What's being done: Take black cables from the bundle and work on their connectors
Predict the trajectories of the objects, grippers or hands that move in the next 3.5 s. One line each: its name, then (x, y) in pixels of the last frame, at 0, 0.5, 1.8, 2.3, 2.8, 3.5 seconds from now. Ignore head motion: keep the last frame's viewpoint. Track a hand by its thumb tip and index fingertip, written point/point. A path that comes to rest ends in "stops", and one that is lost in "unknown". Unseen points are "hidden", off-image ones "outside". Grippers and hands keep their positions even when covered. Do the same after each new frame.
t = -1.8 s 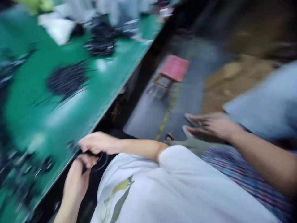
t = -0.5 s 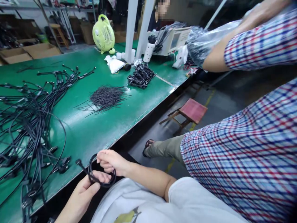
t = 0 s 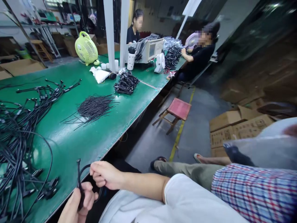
black cable with connectors: (82, 185) (94, 186) hidden hidden (107, 170) (73, 178)
left hand: (80, 189)/(89, 191) (107, 196)/(108, 199) (108, 194)/(106, 209) (109, 197)/(108, 205) (106, 176)/(109, 175) (73, 178)/(81, 179)
right hand: (88, 166)/(93, 173) (88, 182)/(90, 182) (103, 211)/(97, 189) (111, 189)/(103, 195) (96, 166)/(88, 163) (101, 105)/(101, 106)

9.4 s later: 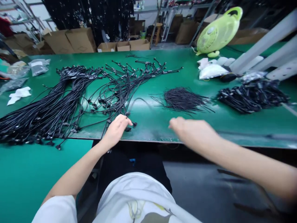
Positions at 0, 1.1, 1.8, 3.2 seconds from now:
black cable with connectors: (148, 104) (153, 140) (150, 141) (157, 163)
left hand: (129, 120)/(133, 125) (152, 146)/(156, 149) (155, 148)/(152, 154) (156, 166)/(151, 171)
right hand: (174, 125)/(175, 129) (162, 159)/(163, 161) (159, 133)/(148, 135) (155, 173)/(160, 168)

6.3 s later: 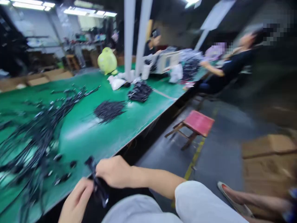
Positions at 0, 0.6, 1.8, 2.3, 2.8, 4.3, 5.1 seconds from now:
black cable with connectors: (97, 181) (86, 153) hidden hidden hidden hidden hidden
black cable with connectors: hidden hidden hidden hidden hidden outside (57, 164)
left hand: (98, 176)/(99, 174) (94, 150)/(89, 153) unknown
right hand: (96, 175)/(99, 176) (95, 167)/(96, 156) (130, 109)/(128, 107) unknown

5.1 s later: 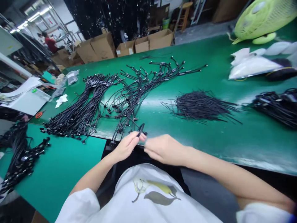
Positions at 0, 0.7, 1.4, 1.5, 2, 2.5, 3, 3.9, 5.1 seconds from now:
black cable with connectors: (141, 131) (139, 138) (146, 143) (145, 142) (142, 145) (149, 154) (155, 162) (162, 130) (137, 130)
left hand: (137, 135)/(141, 139) (147, 146)/(145, 147) (149, 150)/(154, 151) (149, 151)/(152, 149) (139, 139)/(151, 149) (150, 149)/(148, 156) (153, 163)/(149, 166) (162, 134)/(163, 131) (130, 125)/(141, 124)
right hand: (145, 149)/(150, 151) (143, 130)/(138, 134) (142, 140)/(142, 131) (145, 140)/(143, 130) (145, 135)/(144, 136) (150, 153)/(149, 150) (156, 168)/(158, 173) (166, 140)/(164, 142) (140, 131)/(142, 132)

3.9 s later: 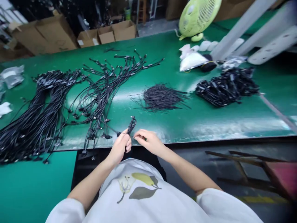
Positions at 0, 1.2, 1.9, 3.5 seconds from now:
black cable with connectors: (130, 129) (106, 135) (112, 132) (237, 81)
left hand: (130, 134)/(132, 129) (97, 132)/(109, 127) (118, 147)/(117, 138) (105, 141)/(106, 134)
right hand: (136, 137)/(134, 140) (109, 135)/(113, 135) (116, 137)/(121, 139) (218, 80)/(215, 74)

